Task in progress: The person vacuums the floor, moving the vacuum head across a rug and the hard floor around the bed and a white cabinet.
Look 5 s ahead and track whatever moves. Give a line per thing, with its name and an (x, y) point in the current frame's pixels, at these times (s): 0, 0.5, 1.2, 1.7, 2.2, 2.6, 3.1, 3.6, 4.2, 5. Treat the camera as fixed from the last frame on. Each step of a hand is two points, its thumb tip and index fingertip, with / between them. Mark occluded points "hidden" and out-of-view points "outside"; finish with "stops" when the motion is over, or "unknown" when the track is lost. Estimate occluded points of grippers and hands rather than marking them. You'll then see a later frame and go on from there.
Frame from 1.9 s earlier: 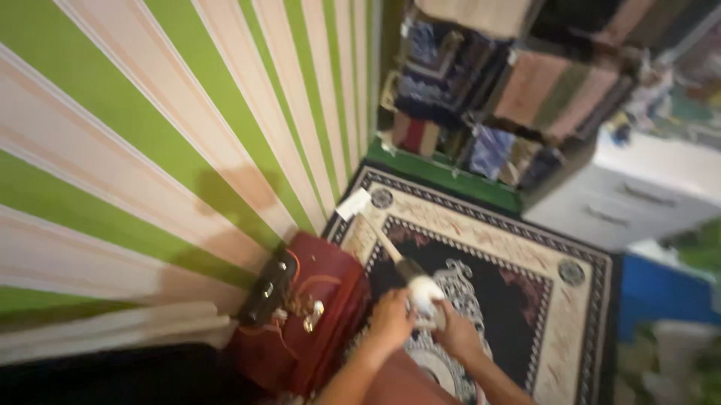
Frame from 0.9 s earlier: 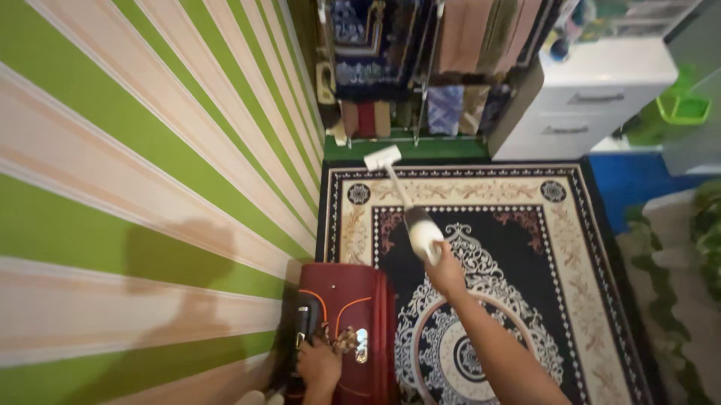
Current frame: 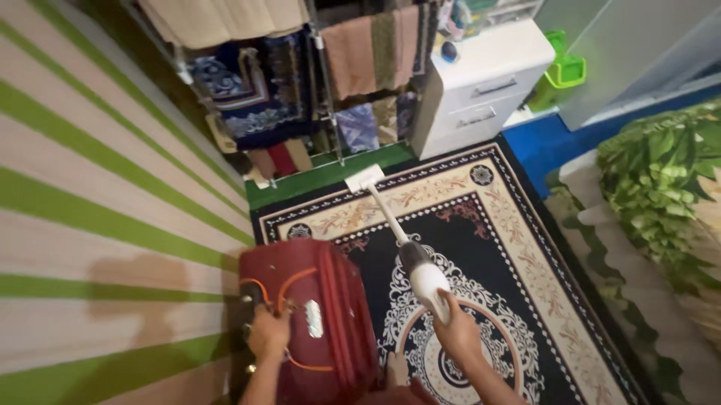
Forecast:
white stick vacuum: (413, 258) (412, 250) (393, 261) (432, 314) (449, 319) (443, 387) (457, 311) (433, 364) outside (413, 352)
dark red suitcase: (306, 322) (260, 243) (237, 210) (248, 218) stops
left hand: (290, 304)/(269, 305) (256, 232)/(236, 234) (233, 202)/(213, 192) (353, 283)/(356, 271) (399, 367)/(403, 356) outside/(399, 397) (425, 389)/(422, 354) outside/(423, 367) outside outside/(429, 379)
right hand: (436, 313)/(442, 288) (429, 315)/(442, 290) (392, 330)/(408, 308) (418, 375)/(441, 371) (437, 372)/(459, 368) outside (446, 373)/(469, 356) outside outside outside/(439, 400)

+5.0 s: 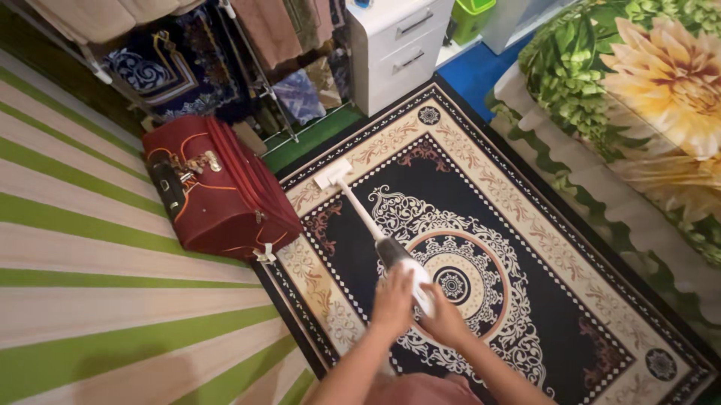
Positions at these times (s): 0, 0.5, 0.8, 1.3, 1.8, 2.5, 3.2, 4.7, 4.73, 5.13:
white stick vacuum: (392, 253) (406, 280) (380, 245) (456, 303) (407, 253) (468, 257) (503, 284) (535, 187) (542, 192) (598, 228)
left hand: (406, 302)/(410, 269) (439, 339)/(451, 306) (402, 290)/(412, 259) (500, 360)/(509, 320) (433, 294)/(437, 262) (487, 300)/(502, 275) (543, 347)/(559, 317) (554, 222)/(561, 197) (564, 227)/(571, 203) (631, 272)/(641, 247)
right hand: (424, 318)/(424, 285) (455, 354)/(449, 321) (407, 296)/(411, 273) (514, 370)/(506, 332) (446, 304)/(443, 276) (497, 314)/(502, 290) (548, 364)/(549, 327) (572, 231)/(574, 214) (582, 238)/(584, 221) (640, 289)/(643, 269)

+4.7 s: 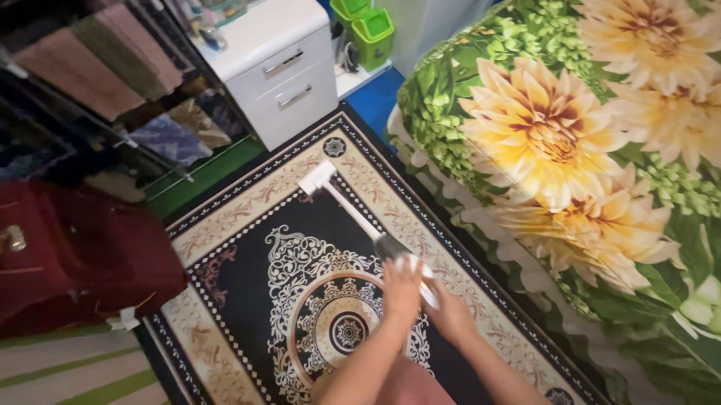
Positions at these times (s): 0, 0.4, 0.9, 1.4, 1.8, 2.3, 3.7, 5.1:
white stick vacuum: (390, 247) (443, 286) (406, 214) (451, 262) (418, 223) (422, 288) (377, 286) (409, 348)
left hand: (412, 284)/(420, 259) (467, 336)/(477, 309) (414, 279)/(412, 244) (419, 292)/(420, 255) (426, 278)/(427, 248) (427, 295)/(441, 286) (310, 391)/(330, 350) outside/(375, 367)
right hand: (420, 300)/(427, 280) (474, 355)/(481, 331) (425, 254)/(435, 239) (471, 316)/(481, 298) (427, 263)/(436, 246) (414, 325)/(430, 305) (379, 329)/(394, 316) outside/(426, 393)

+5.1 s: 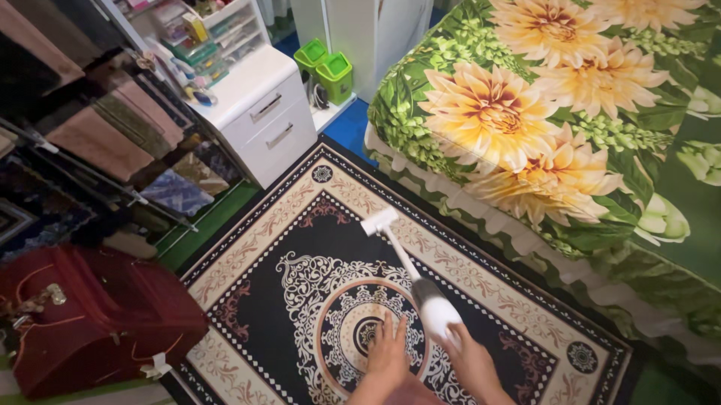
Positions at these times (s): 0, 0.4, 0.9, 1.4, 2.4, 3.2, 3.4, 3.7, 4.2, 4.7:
white stick vacuum: (426, 294) (413, 244) (457, 314) (431, 275) (407, 274) (397, 274) (401, 286) (440, 350) (360, 290) (410, 352)
left hand: (408, 361)/(402, 316) (410, 363)/(403, 319) (424, 373)/(414, 331) (431, 385)/(422, 342) outside/(416, 370) (459, 393)/(425, 356) (458, 394)/(424, 358) outside/(416, 375) outside/(394, 381) outside/(385, 389)
right hand: (443, 340)/(451, 327) (432, 277)/(438, 265) (484, 367)/(491, 350) (454, 328)/(461, 300) (437, 323)/(439, 294) (440, 311)/(432, 283) (446, 332)/(439, 303) (510, 399)/(487, 362) (401, 326)/(394, 297) (478, 395)/(457, 358)

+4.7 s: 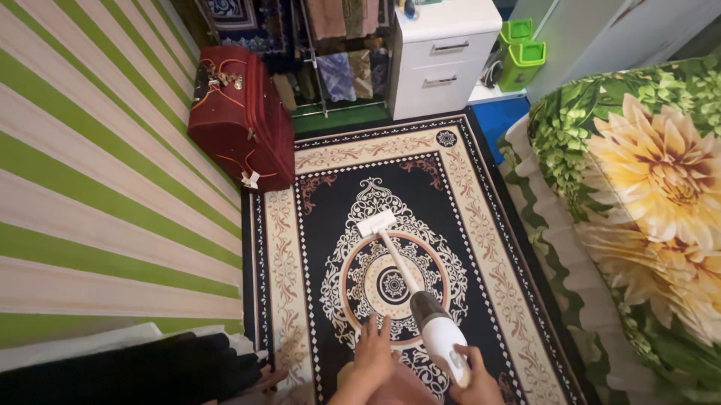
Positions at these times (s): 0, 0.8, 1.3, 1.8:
white stick vacuum: (426, 307) (403, 285) (373, 230) (384, 284)
left hand: (397, 353)/(386, 314) (384, 353)/(372, 315) (374, 340)/(361, 302) (366, 337)/(354, 300)
right hand: (455, 380)/(460, 343) (430, 350)/(435, 316) (390, 279)/(398, 254) (415, 349)/(418, 317)

